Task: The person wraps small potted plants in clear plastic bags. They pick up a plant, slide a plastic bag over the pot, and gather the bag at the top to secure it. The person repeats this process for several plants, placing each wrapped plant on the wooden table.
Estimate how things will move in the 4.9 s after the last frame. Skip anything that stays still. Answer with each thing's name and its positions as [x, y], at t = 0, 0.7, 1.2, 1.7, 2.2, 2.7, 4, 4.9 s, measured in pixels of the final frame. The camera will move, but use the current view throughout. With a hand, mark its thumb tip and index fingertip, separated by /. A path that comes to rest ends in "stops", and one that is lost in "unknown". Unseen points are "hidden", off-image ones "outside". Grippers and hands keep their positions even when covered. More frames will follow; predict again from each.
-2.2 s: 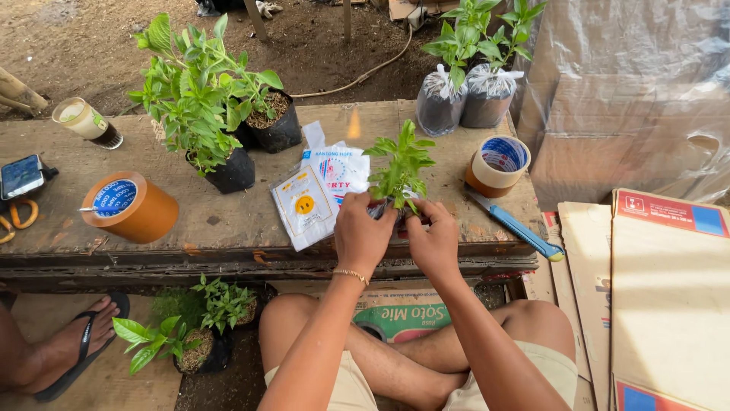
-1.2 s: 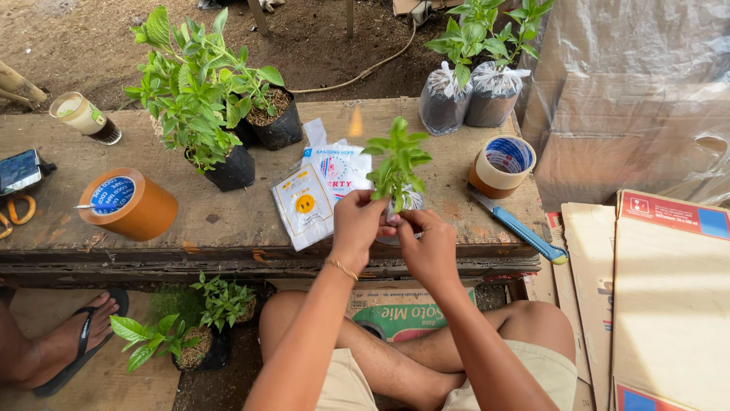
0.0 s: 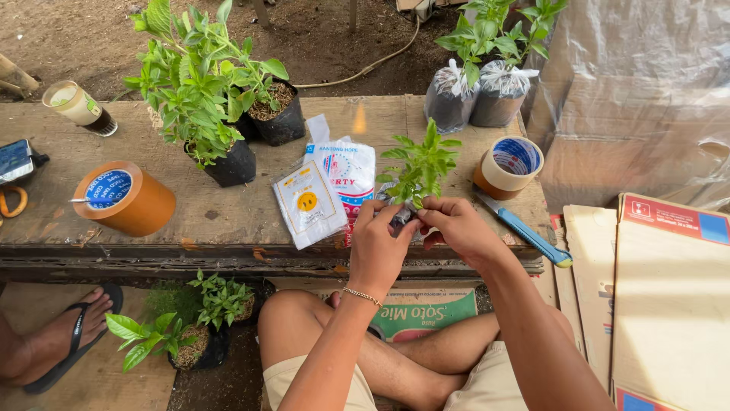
small plant wrapped in clear plastic: [413, 192] [416, 189] [410, 178] [411, 179] [418, 177] [408, 176] [402, 182] [409, 180]
left hand: [417, 223]/[403, 205] [405, 205]/[406, 212] [392, 198]/[393, 200] [377, 195]/[398, 196] [400, 197]/[406, 196] [401, 190]/[397, 196] [394, 191]/[394, 200] [390, 210]/[395, 200]
right hand: [420, 212]/[412, 219] [421, 212]/[415, 210] [410, 212]/[411, 199] [415, 208]/[409, 194] [419, 200]/[425, 197] [416, 204]/[416, 194] [412, 198]/[415, 188] [406, 202]/[413, 193]

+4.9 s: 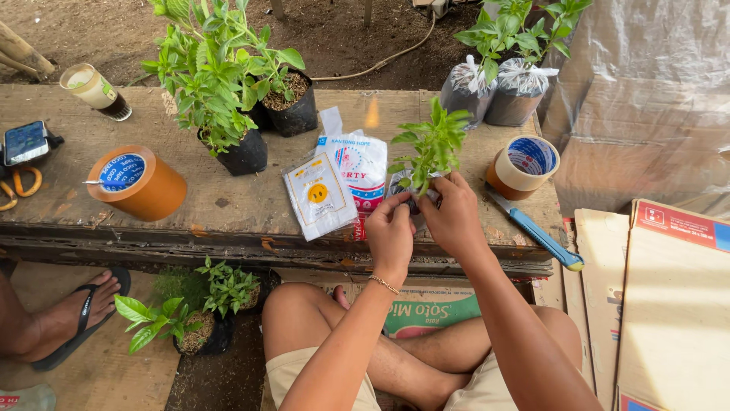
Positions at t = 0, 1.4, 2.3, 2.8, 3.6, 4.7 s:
small plant wrapped in clear plastic: [424, 174] [428, 172] [423, 177] [424, 178] [423, 176] [425, 74]
left hand: [404, 203]/[409, 194] [418, 192]/[413, 190] [397, 190]/[398, 197] [391, 189]/[393, 198] [431, 238]/[409, 199] [441, 111]/[398, 74]
right hand: [421, 196]/[428, 187] [427, 186]/[430, 181] [439, 181]/[455, 165] [443, 175]/[462, 167] [452, 184]/[445, 166] [441, 201]/[437, 191]

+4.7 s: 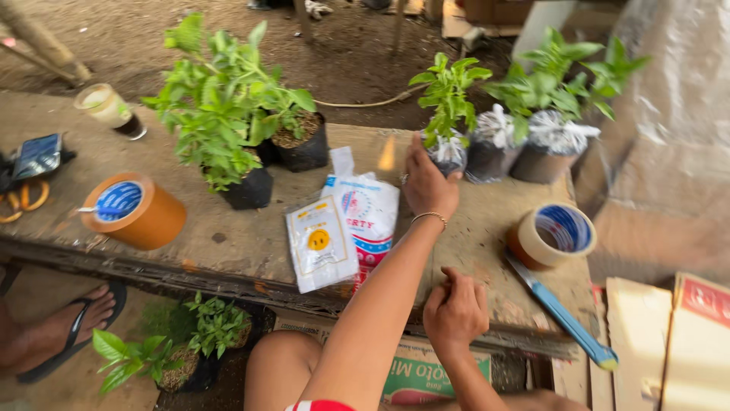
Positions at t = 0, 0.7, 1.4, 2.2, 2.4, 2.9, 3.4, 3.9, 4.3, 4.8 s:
bushy plant in black pot: [228, 154] [228, 154] [228, 154] [228, 154] [228, 154] [228, 154] [228, 151] [274, 151] [399, 192] [468, 211]
left hand: [460, 173]/[414, 131] [248, 230]/[233, 227] [204, 214]/[210, 228] [216, 228]/[167, 205] [216, 227]/[169, 206] [213, 226]/[168, 206] [211, 227]/[197, 223] [198, 225]/[197, 229] [207, 230]/[207, 229] [313, 281]/[284, 255]
right hand: [451, 281]/[447, 270] [427, 303]/[418, 301] [233, 180]/[242, 182] [210, 187]/[222, 180] [216, 185]/[220, 184] [230, 166]/[234, 164] [219, 171]/[220, 184] [266, 181]/[256, 172] [398, 234]/[401, 228] [489, 267]/[489, 242]

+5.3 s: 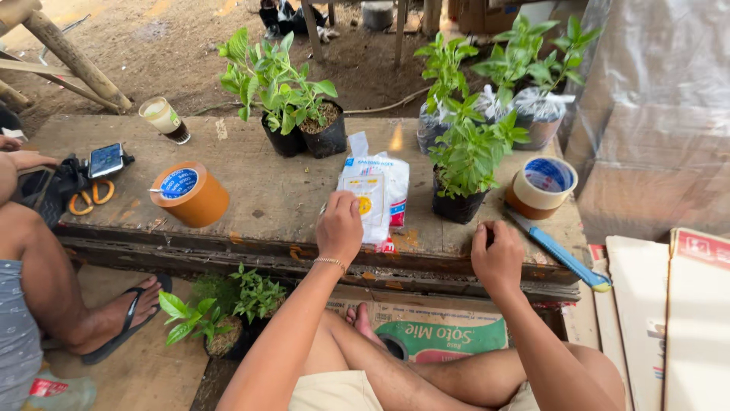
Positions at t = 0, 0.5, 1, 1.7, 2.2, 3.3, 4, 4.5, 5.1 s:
pack of plastic bags with smiley face: [364, 203] [380, 189] [385, 196] [325, 218] [323, 216] [333, 214] [336, 214] [278, 203] [255, 199]
red, white and blue pack of plastic bags: [391, 192] [381, 196] [389, 206] [344, 213] [347, 207] [356, 206] [357, 212] [301, 201] [288, 199]
clear plastic bag: hidden hidden hidden hidden hidden [348, 250] [494, 236] [432, 259] [448, 267]
left hand: [356, 204]/[354, 201] [397, 193]/[389, 175] [386, 189]/[336, 173] [296, 214]/[243, 211] [313, 216]/[298, 195] [339, 215]/[321, 195] [390, 247]/[372, 213] [300, 230]/[309, 225] [425, 264]/[459, 265]
right hand: [481, 227]/[484, 228] [482, 225]/[481, 218] [475, 225]/[478, 221] [335, 266]/[331, 257] [333, 256]/[330, 245] [349, 277]/[362, 278] [544, 273]/[524, 277] [451, 286]/[445, 285] [479, 282]/[472, 276]

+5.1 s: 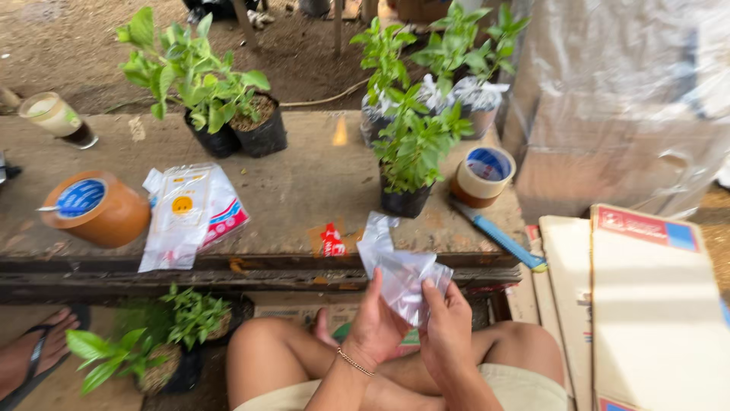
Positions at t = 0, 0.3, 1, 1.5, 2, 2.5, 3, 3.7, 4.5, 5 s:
clear plastic bag: [399, 269] [408, 260] [374, 269] [383, 275] [404, 285] [421, 268] [403, 250] [388, 294] [391, 259] [381, 274]
left hand: [375, 270]/[410, 267] [367, 238]/[375, 232] [370, 270]/[372, 254] [358, 263]/[350, 243] [395, 318]/[390, 278] [404, 316]/[396, 309] [385, 288]/[372, 270] [381, 302]/[360, 269] [364, 255]/[349, 268] [358, 271]/[340, 241]
right hand: [430, 282]/[424, 276] [456, 270]/[448, 269] [393, 271]/[402, 274] [409, 256]/[413, 251] [433, 276]/[427, 262] [435, 261]/[450, 241] [418, 276]/[425, 242] [415, 302]/[409, 280] [421, 267]/[433, 268] [407, 280]/[422, 250]

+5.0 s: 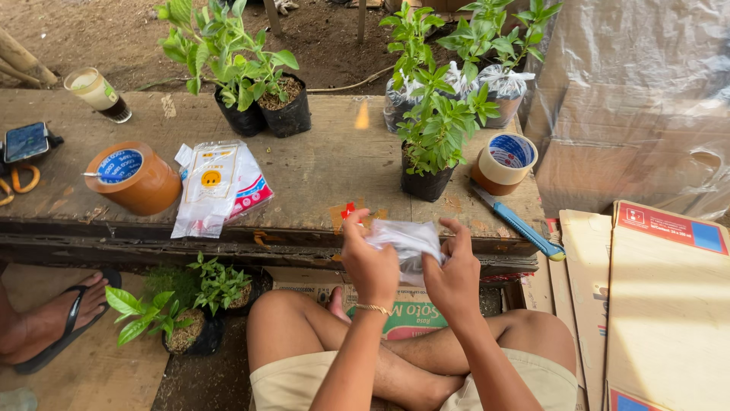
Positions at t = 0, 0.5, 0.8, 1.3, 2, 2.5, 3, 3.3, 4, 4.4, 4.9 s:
clear plastic bag: [404, 244] [410, 238] [428, 241] [429, 244] [391, 260] [371, 160] [323, 155] [357, 175] [375, 181] stops
left hand: [382, 240]/[366, 210] [401, 244]/[374, 218] [408, 238]/[402, 222] [408, 266]/[407, 248] [379, 235]/[368, 229] [332, 163]/[328, 161] [296, 156]/[290, 152] [333, 167]/[327, 165] [353, 171]/[355, 174] [343, 164]/[348, 167] [350, 168]/[356, 169]
right hand: [428, 251]/[444, 224] [419, 247]/[461, 210] [424, 259]/[421, 246] [426, 267]/[430, 250] [429, 249]/[460, 220] [391, 272]/[402, 250] [316, 319]/[318, 283] [390, 215]/[391, 210] [420, 190]/[416, 198] [420, 183]/[415, 189] [425, 181]/[418, 190]

